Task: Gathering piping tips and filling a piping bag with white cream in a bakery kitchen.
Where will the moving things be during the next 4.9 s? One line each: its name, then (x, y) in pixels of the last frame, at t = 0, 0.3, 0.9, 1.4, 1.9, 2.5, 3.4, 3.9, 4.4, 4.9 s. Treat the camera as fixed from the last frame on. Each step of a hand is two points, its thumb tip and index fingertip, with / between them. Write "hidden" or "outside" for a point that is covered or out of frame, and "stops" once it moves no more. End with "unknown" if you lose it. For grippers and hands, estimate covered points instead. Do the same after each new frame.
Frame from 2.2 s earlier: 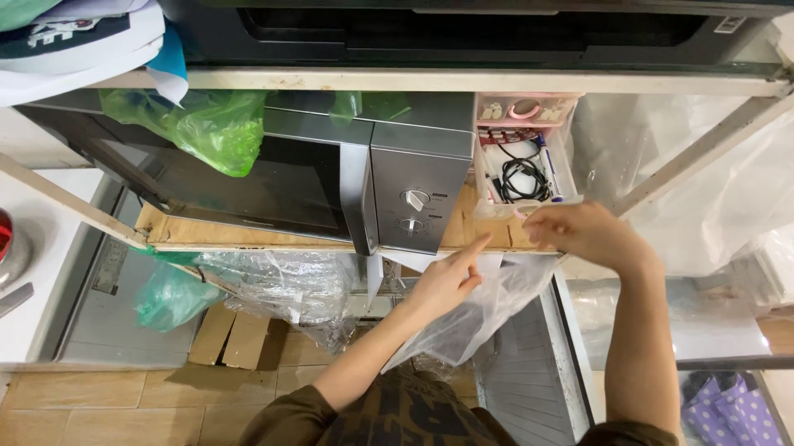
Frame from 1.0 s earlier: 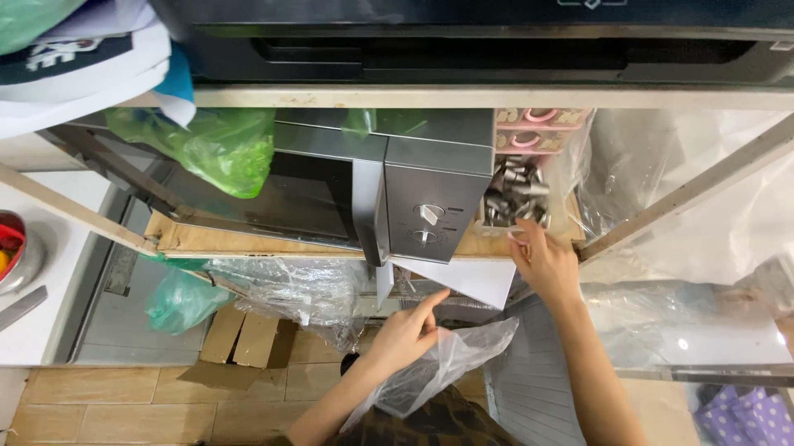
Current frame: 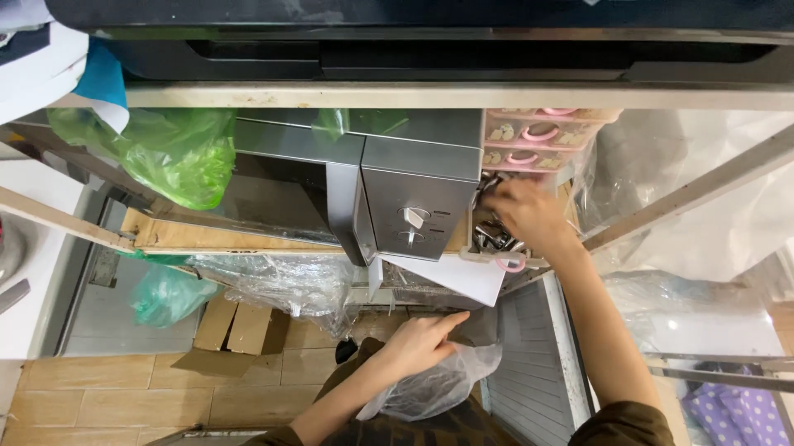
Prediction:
clear plastic piping bag: (434, 382) (419, 379) stops
left hand: (456, 348)/(466, 310) (430, 343)/(438, 307) (434, 345)/(441, 311) (438, 346)/(444, 314) (436, 345)/(444, 312) (437, 348)/(445, 315) (439, 351)/(447, 319) (442, 353)/(450, 321) (437, 351)/(443, 320) (438, 355)/(448, 326)
right hand: (500, 214)/(490, 201) (508, 214)/(509, 201) (557, 208)/(528, 184) (546, 203)/(530, 185) (528, 219)/(536, 191) (547, 226)/(552, 213) (537, 204)/(526, 191) (528, 205)/(509, 189) (535, 202)/(511, 179) (493, 200)/(486, 175)

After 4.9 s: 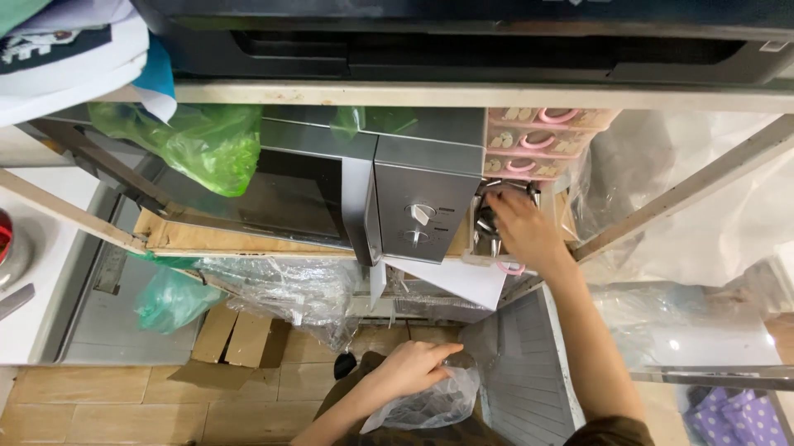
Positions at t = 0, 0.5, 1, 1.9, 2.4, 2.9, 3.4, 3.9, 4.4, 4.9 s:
pink plastic drawer of piping tips: (502, 225) (502, 225) (502, 225) (502, 225) (529, 216) (485, 257) hidden hidden hidden hidden
metal piping tip: hidden (507, 202) (533, 191) (548, 176) (517, 275) (556, 212) (299, 412) (159, 336) (33, 268) outside
clear plastic piping bag: (428, 399) (430, 395) (426, 391) (428, 384) (435, 361) (357, 373) (253, 436) (134, 349) (45, 324) outside
left hand: (450, 373)/(459, 344) (453, 372)/(464, 343) (451, 368)/(458, 339) (453, 360)/(460, 331) (427, 332)/(432, 334) (338, 355)/(342, 328) (237, 377)/(263, 364) (153, 400)/(164, 377) outside outside
right hand: (501, 219)/(494, 194) (526, 208)/(510, 186) (538, 200)/(541, 171) (548, 186)/(537, 170) (514, 284)/(508, 268) (546, 225)/(551, 210) (305, 414)/(299, 396) (130, 328)/(133, 306) (46, 299)/(54, 277) (2, 294)/(5, 272)

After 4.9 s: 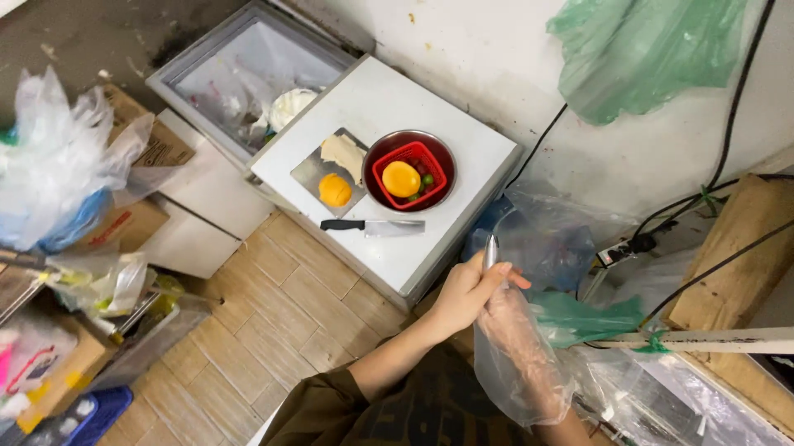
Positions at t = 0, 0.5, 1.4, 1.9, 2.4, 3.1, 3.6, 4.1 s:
metal piping tip: (491, 251) (480, 240) (287, 133) hidden hidden hidden hidden hidden
clear plastic piping bag: (519, 347) (451, 307) (273, 163) (348, 118) (347, 101) stops
clear plastic piping bag: hidden hidden hidden hidden (42, 75) outside outside (57, 96)
left hand: (505, 263)/(508, 269) (433, 230)/(432, 238) (210, 112)/(203, 103) (100, 70)/(89, 62) outside outside (33, 56)/(16, 38) (36, 76)/(34, 63)
right hand: (474, 293)/(480, 270) (425, 252)/(427, 247) (245, 150)/(263, 122) (355, 112)/(363, 91) unknown

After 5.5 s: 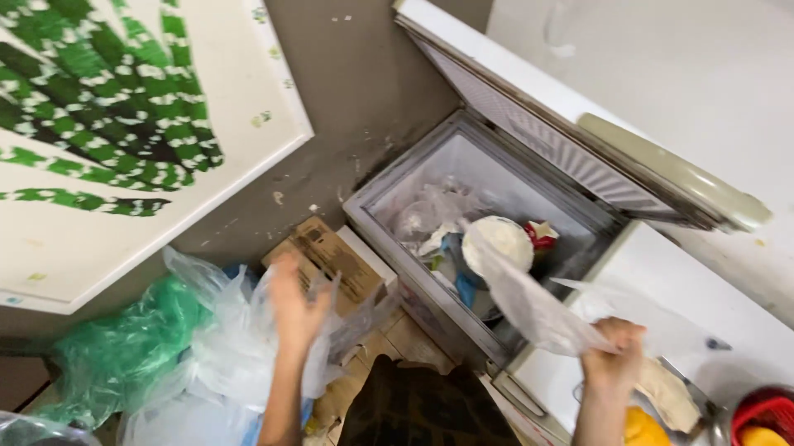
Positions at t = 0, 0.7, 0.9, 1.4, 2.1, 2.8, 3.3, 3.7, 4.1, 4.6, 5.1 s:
clear plastic piping bag: (533, 304) (619, 356) (628, 352) (521, 427) outside outside outside outside outside outside outside
left hand: (332, 293)/(304, 261) (610, 357)/(594, 355) (633, 405)/(624, 397) (526, 400)/(509, 389) outside outside outside outside outside outside outside/(543, 428)
right hand: (646, 324)/(633, 343) (616, 417)/(660, 412) (605, 432)/(622, 415) outside outside outside outside outside outside outside (573, 428)/(590, 390)

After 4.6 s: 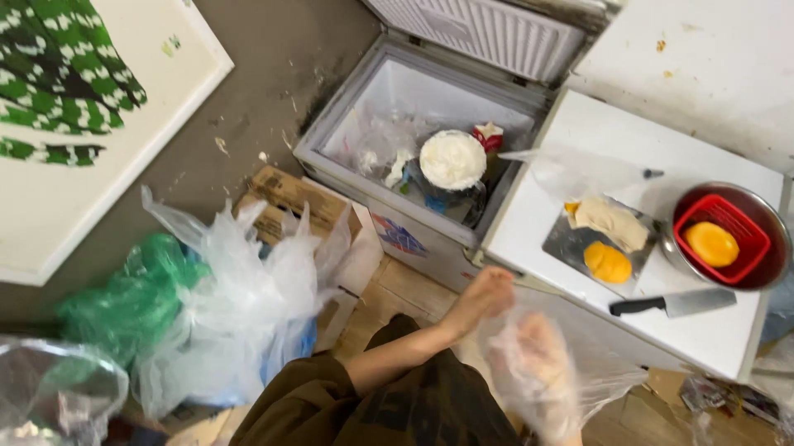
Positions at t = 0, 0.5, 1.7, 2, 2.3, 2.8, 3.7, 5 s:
clear plastic piping bag: (546, 365) (521, 249) (475, 124) (458, 119) (462, 123) (462, 102) (421, 82) (413, 76)
left hand: (512, 301)/(511, 284) (489, 288)/(495, 250) (455, 146)/(469, 139) (438, 141)/(448, 136) (428, 130)/(436, 119) (407, 124)/(404, 114) (396, 119)/(398, 109) (415, 70)/(391, 65)
right hand: (513, 359)/(511, 334) (511, 230)/(520, 201) (451, 113)/(457, 107) (432, 118)/(437, 114) (435, 117)/(439, 108) (435, 109)/(438, 97) (408, 100)/(409, 80) (409, 53)/(408, 47)

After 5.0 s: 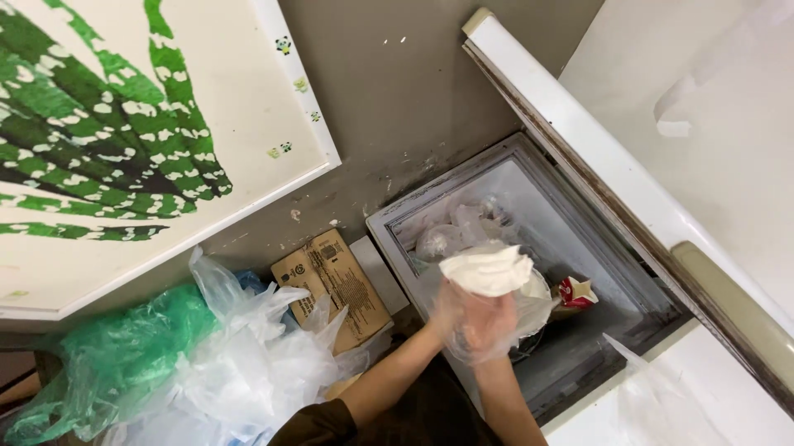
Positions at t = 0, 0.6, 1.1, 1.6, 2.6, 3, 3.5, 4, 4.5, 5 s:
clear plastic piping bag: (481, 297) (506, 319) (496, 351) (575, 423) outside outside outside outside outside outside
left hand: (487, 291)/(465, 254) (495, 345)/(467, 260) (486, 403)/(483, 300) (510, 443)/(517, 383) outside outside outside outside outside outside
right hand: (490, 284)/(494, 257) (498, 363)/(499, 339) (541, 374)/(523, 360) outside outside outside outside outside outside outside

